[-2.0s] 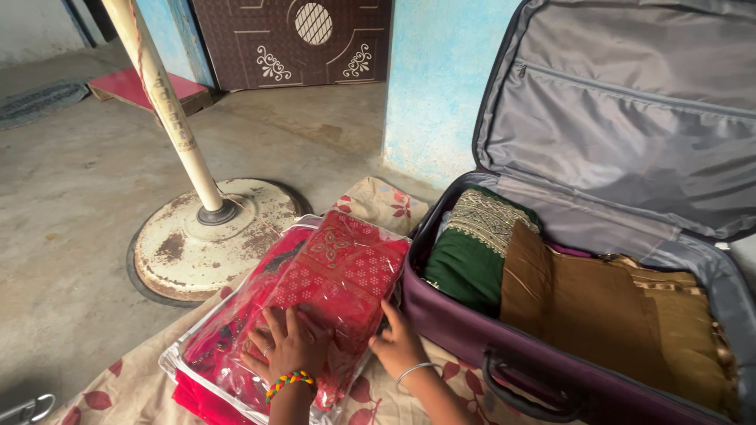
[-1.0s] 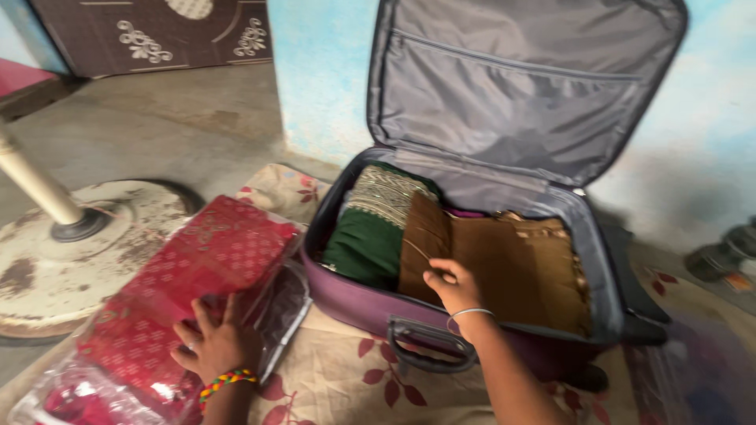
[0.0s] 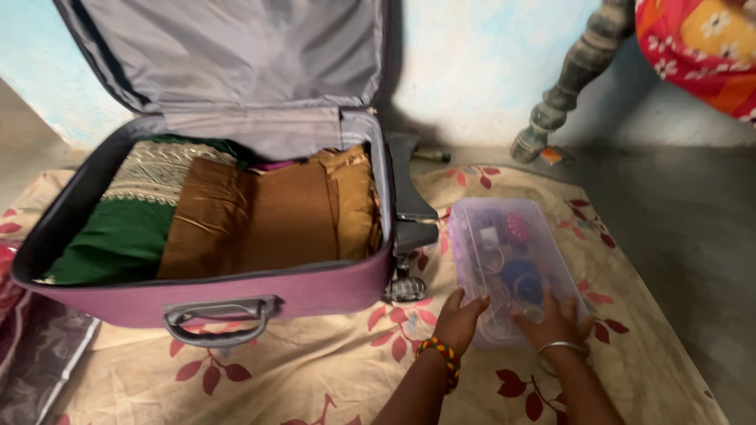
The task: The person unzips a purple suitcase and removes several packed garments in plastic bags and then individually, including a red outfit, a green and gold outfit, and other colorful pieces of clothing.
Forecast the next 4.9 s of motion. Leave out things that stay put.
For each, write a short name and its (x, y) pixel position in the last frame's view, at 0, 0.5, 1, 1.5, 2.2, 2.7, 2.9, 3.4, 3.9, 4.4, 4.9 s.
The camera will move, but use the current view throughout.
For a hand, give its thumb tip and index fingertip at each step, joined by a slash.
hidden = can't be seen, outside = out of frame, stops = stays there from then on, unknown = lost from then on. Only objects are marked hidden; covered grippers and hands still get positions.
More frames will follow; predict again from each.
clear plastic bangle box: (512, 266) (524, 274) (591, 342) (579, 282) stops
plain brown folded cloth: (250, 218) (250, 218) (250, 218) (250, 218) (252, 219) (268, 212) (268, 214) (262, 205) (269, 197) (219, 182) (443, 157)
left hand: (486, 297)/(462, 288) (526, 330)/(487, 321) (602, 411)/(556, 391) (321, 273)/(307, 270) (212, 274)/(197, 258) (309, 257)/(303, 237) (314, 257)/(308, 240) (306, 243)/(293, 252) (302, 239)/(306, 240) (286, 251)/(284, 220) (326, 276)/(323, 272)
right hand: (510, 314)/(551, 287) (550, 333)/(597, 315) outside/(654, 420) (450, 291)/(454, 275) (345, 262)/(368, 241) (349, 223)/(366, 225) (321, 254)/(366, 245) (318, 253)/(332, 238) (358, 233)/(379, 232) (340, 233)/(359, 201) (514, 210)/(527, 184)

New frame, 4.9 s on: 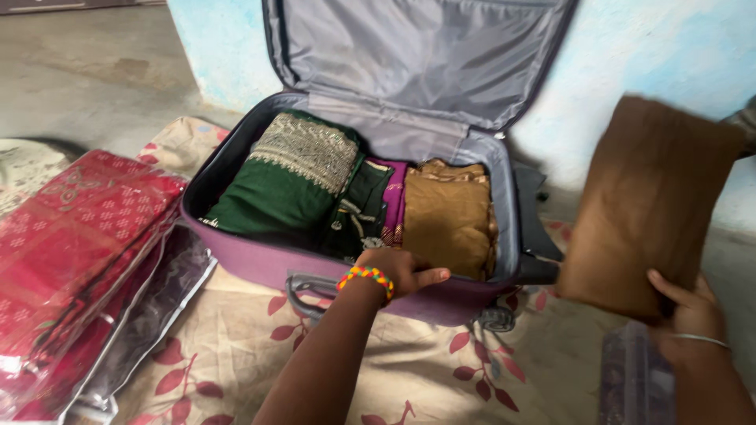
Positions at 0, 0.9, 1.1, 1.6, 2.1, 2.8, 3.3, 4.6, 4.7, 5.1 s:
plain brown folded cloth: (647, 207) (510, 298) stops
tan garment with shiny trim: (446, 218) (446, 218) (444, 213) (453, 213) (459, 211) (496, 241) (621, 213) (575, 294) (589, 286) (647, 219)
left hand: (450, 280)/(431, 273) (440, 271)/(419, 253) (439, 276)/(413, 259) (438, 274)/(401, 244) (474, 274)/(417, 218) (453, 182)/(426, 149) (722, 67)/(626, 82) (529, 313)/(539, 252) (529, 310)/(537, 254) (526, 307)/(537, 253)
right hand: (652, 272)/(664, 249) (501, 231)/(494, 222) (459, 267)/(487, 250) (482, 231)/(499, 205) (491, 210)/(501, 190) (496, 236)/(505, 198) (703, 132)/(685, 82) (536, 318)/(584, 292) (590, 303)/(621, 290) (578, 331)/(581, 294)

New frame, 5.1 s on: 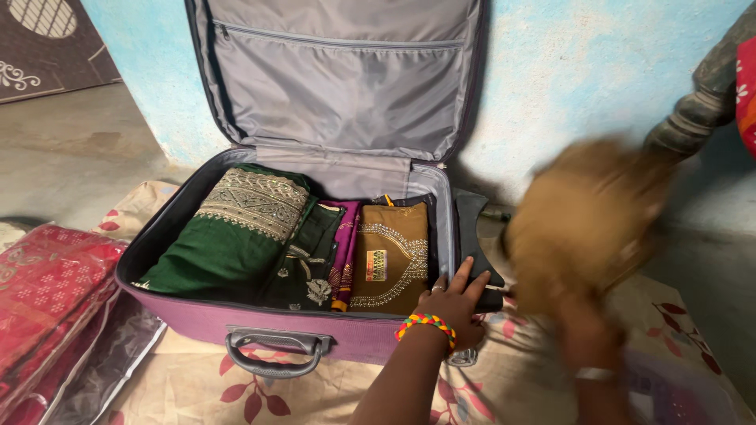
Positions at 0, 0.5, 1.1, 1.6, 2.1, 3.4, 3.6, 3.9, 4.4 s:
tan garment with shiny trim: (585, 224) (520, 314) (484, 346) stops
green garment with wide gold embroidery: (233, 233) (233, 233) (233, 233) (231, 218) (231, 211) (434, 192) (580, 174) (559, 290) (542, 309)
left hand: (481, 328)/(487, 271) (481, 326)/(466, 258) (325, 300)/(312, 292) (230, 269)/(193, 252) (279, 261)/(242, 238) (409, 192)/(394, 155) (553, 195)/(515, 129) (564, 341)/(521, 290) (547, 400)/(521, 342)
right hand: (551, 345)/(547, 306) (533, 339)/(525, 325) (384, 279)/(376, 273) (306, 282)/(320, 280) (301, 251)/(319, 252) (484, 202)/(493, 170) (627, 219)/(640, 172) (599, 337)/(600, 341) (561, 344)/(590, 341)

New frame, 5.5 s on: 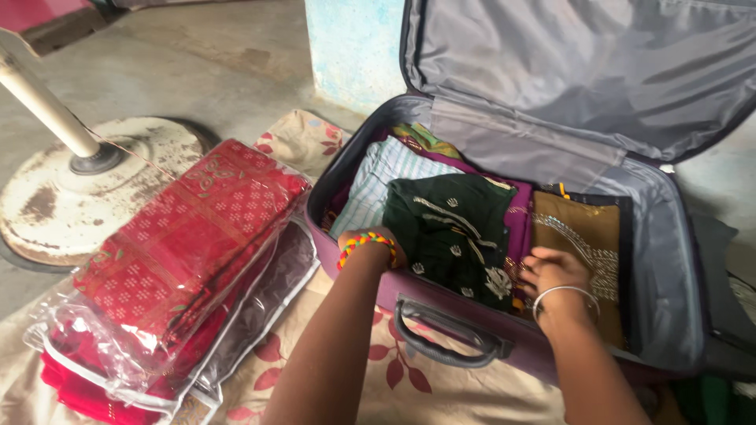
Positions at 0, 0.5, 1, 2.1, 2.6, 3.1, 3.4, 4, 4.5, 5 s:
dark green garment with small motifs: (449, 234) (461, 239) (499, 227) (514, 248) (609, 252) outside outside (749, 412) stops
white and green striped cloth: (378, 183) (378, 183) (378, 183) (378, 183) (378, 183) (378, 183) (378, 183) (378, 183) (411, 207) (420, 207)
left hand: (399, 260)/(385, 251) (413, 236)/(394, 235) (491, 241)/(501, 244) (498, 275)/(509, 234) (551, 292)/(489, 243) (691, 403)/(615, 319) (691, 416)/(599, 359) (640, 379)/(612, 346) (393, 232)/(341, 202) (395, 219)/(364, 206)
right hand: (540, 258)/(535, 249) (531, 268)/(523, 257) (504, 253)/(512, 245) (528, 245)/(508, 240) (576, 274)/(617, 234) outside outside/(738, 376) (641, 324)/(632, 311) (467, 266)/(475, 236) (470, 271)/(479, 235)

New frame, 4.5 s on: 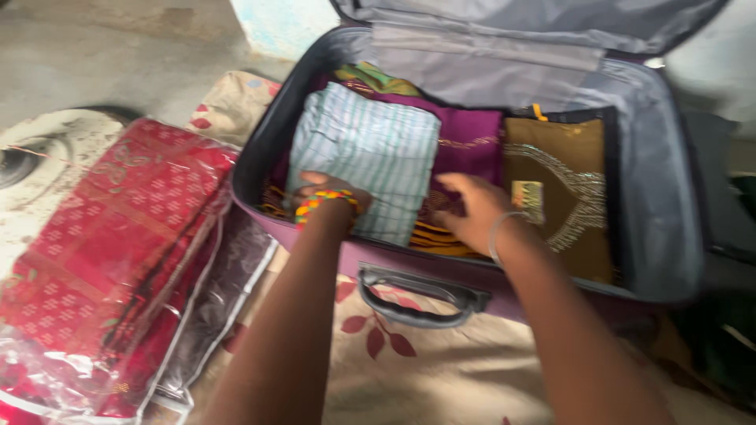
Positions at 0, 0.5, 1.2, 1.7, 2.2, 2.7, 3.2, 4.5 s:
white and green striped cloth: (366, 159) (375, 157) (393, 160) (440, 156) (729, 151) outside outside outside
purple saree with orange border: (463, 165) (463, 165) (463, 165) (463, 165) (463, 165) (463, 165) (463, 165) (435, 160)
left hand: (357, 191)/(293, 169) (352, 177)/(317, 168) (386, 181)/(367, 176) (481, 166)/(495, 156) outside outside (552, 208)/(545, 193) (427, 220)/(397, 170)
right hand: (437, 215)/(441, 179) (442, 220)/(446, 177) (424, 227)/(443, 171) (455, 197)/(513, 134) outside outside outside (541, 197)/(539, 190)

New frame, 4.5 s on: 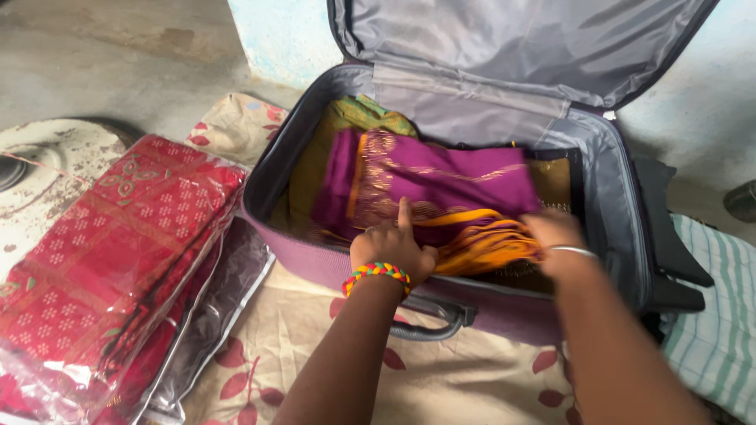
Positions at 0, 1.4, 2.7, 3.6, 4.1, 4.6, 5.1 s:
purple saree with orange border: (431, 195) (414, 212) outside (744, 323) stops
brown kurta with beaded neckline and label: (550, 189) (550, 189) (550, 189) (509, 216) (498, 214) (499, 196) (699, 186)
left hand: (426, 252)/(399, 203) (387, 237)/(387, 234) (712, 380)/(664, 361) (470, 245)/(442, 235) (473, 256)/(450, 252) (475, 255)/(450, 239) (511, 248)/(464, 214)
right hand: (525, 234)/(523, 227) (462, 238)/(455, 236) outside (528, 257)/(548, 256) (522, 248)/(553, 242) (515, 231)/(546, 198) outside

